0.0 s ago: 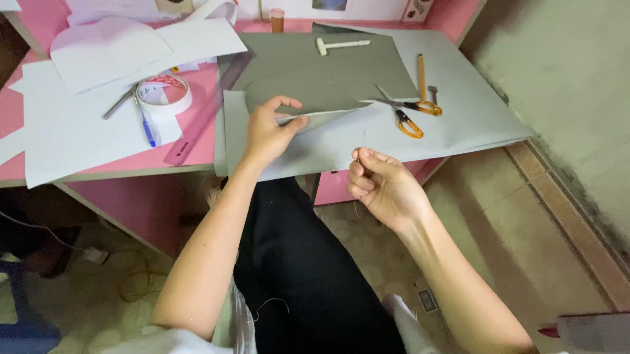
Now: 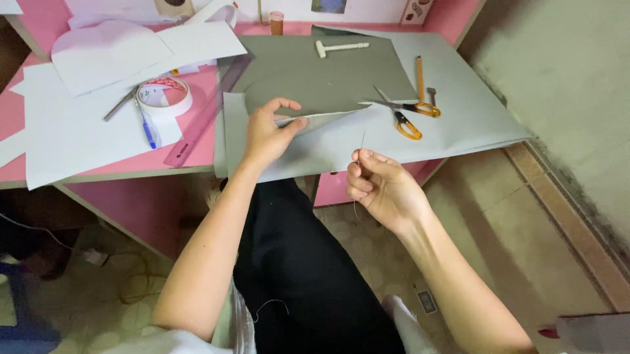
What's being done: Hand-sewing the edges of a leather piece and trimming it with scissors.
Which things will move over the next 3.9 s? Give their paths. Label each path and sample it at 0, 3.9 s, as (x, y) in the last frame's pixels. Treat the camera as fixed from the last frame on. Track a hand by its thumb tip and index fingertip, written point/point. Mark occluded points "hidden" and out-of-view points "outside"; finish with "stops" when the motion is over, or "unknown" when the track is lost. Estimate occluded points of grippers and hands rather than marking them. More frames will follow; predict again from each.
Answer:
rounded grey leather piece: (303, 95) (297, 84)

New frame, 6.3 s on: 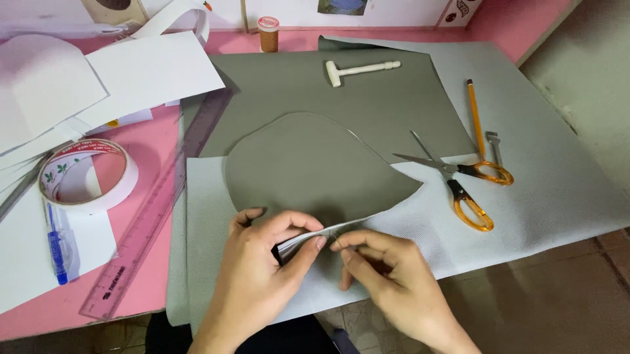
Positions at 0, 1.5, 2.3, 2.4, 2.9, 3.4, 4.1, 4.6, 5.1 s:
rounded grey leather piece: (315, 174) (309, 186) (309, 188) (309, 189) (312, 189) (312, 189) (309, 184) (315, 190) (311, 195)
sewing needle with thread: (334, 238) (331, 250) (332, 249) (335, 250) (338, 261) (341, 259) (330, 247) (322, 249) (325, 256)
left hand: (319, 240)/(319, 237) (321, 279)/(327, 276) (322, 275)/(324, 265) (324, 271)/(324, 266) (324, 273)/(322, 270) (320, 257)/(322, 259) (316, 239)/(319, 242) (311, 242)/(321, 222) (313, 248)/(322, 238)
right hand: (347, 255)/(332, 253) (345, 243)/(331, 244) (336, 242)/(338, 233) (335, 239)/(341, 235) (351, 250)/(348, 253) (352, 245)/(349, 249) (336, 215)/(342, 239) (399, 230)/(388, 235) (339, 273)/(342, 283)

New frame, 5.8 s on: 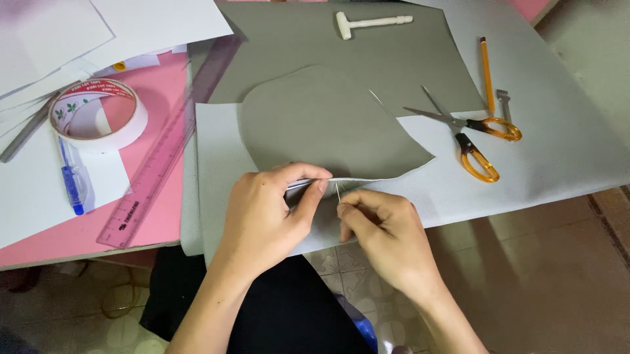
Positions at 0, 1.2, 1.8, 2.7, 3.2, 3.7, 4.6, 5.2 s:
orange-handled scissors: (463, 130) (463, 130) (463, 130) (465, 134) (484, 166) (428, 217) (419, 246) (487, 131)
left hand: (324, 181)/(329, 182) (334, 200)/(338, 191) (314, 204)/(333, 203) (342, 201)/(346, 197) (337, 202)/(345, 204) (332, 199)/(340, 201) (336, 200)/(342, 197) (332, 204)/(336, 217)
right hand: (348, 214)/(347, 238) (342, 200)/(340, 218) (347, 213)/(347, 208) (484, 167)/(472, 124) (503, 190)/(487, 164) (463, 238)/(432, 209) (447, 265)/(412, 237) (509, 155)/(502, 153)

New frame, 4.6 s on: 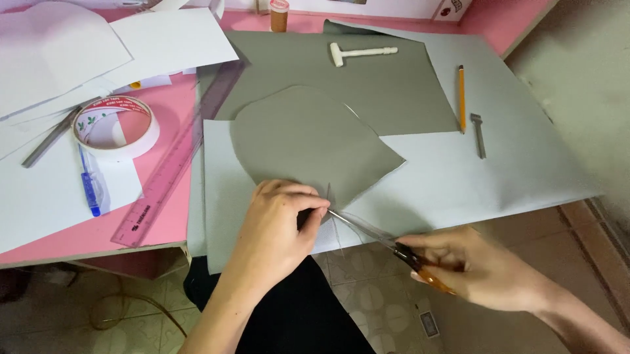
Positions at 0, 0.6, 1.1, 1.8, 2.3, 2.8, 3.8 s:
rounded grey leather piece: (310, 146) (314, 146) (324, 157) (317, 122) (320, 151) (310, 145) (310, 144)
sewing needle with thread: (329, 194) (335, 202) (336, 176) (337, 133) hidden hidden hidden
orange-handled scissors: (399, 251) (453, 150) (456, 159) stops
left hand: (325, 207)/(330, 205) (322, 211)/(325, 223) (262, 86)/(271, 99) (355, 178)/(354, 186) outside/(264, 24) (336, 182)/(341, 181) (338, 185)/(341, 186)
right hand: (423, 267)/(393, 243) (477, 171)/(471, 170) (366, 212)/(349, 208) (341, 123)/(332, 123) (317, 202)/(313, 199) (355, 123)/(334, 129) (331, 155)/(316, 153)

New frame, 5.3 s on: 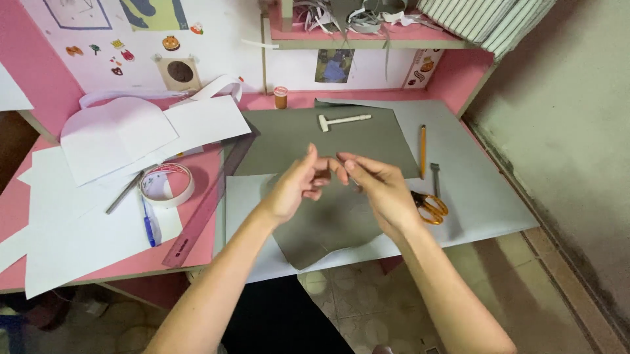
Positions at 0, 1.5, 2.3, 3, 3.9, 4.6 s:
rounded grey leather piece: (330, 221) (316, 206) (310, 181) (307, 178) (310, 179) (314, 181)
sewing needle with thread: (345, 165) (319, 229) (318, 226) (313, 224) (312, 222) (317, 226)
left hand: (310, 137)/(349, 178) (331, 274)/(313, 242) (308, 234)/(308, 230) (308, 240)/(308, 231) (309, 240)/(305, 229) (299, 233)/(306, 225)
right hand: (349, 161)/(341, 161) (337, 227)/(325, 227) (318, 220)/(316, 223) (316, 222)/(312, 222) (311, 226)/(307, 220) (320, 220)/(320, 222)

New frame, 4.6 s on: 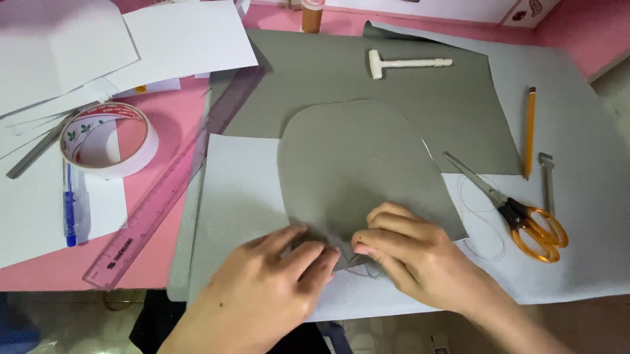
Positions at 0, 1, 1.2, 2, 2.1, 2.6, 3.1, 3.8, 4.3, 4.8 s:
rounded grey leather piece: (362, 177) (367, 177) (367, 175) (370, 171) (368, 176) (355, 170) (352, 169) (354, 176) (355, 172) (356, 171)
sewing needle with thread: (352, 257) (354, 244) (354, 242) (369, 201) hidden hidden hidden hidden hidden hidden
orange-handled scissors: (513, 211) (513, 211) (513, 211) (513, 211) (513, 211) (513, 211) (513, 211) (543, 238) outside (453, 259)
left hand: (317, 261)/(331, 248) (323, 232)/(329, 243) (333, 226)/(336, 227) (351, 234)/(358, 227) (346, 235)/(355, 227) (336, 227)/(340, 223) (336, 226)/(338, 223) (337, 228)/(346, 225) (331, 225)/(337, 219) (329, 216)/(338, 223)
right hand: (360, 247)/(359, 247) (373, 238)/(356, 244) (369, 234)/(368, 246) (393, 202)/(379, 192) (432, 167)/(415, 153) (348, 235)/(340, 231) (375, 227)/(368, 220) (565, 269)/(571, 248) outside (489, 304)/(481, 268)

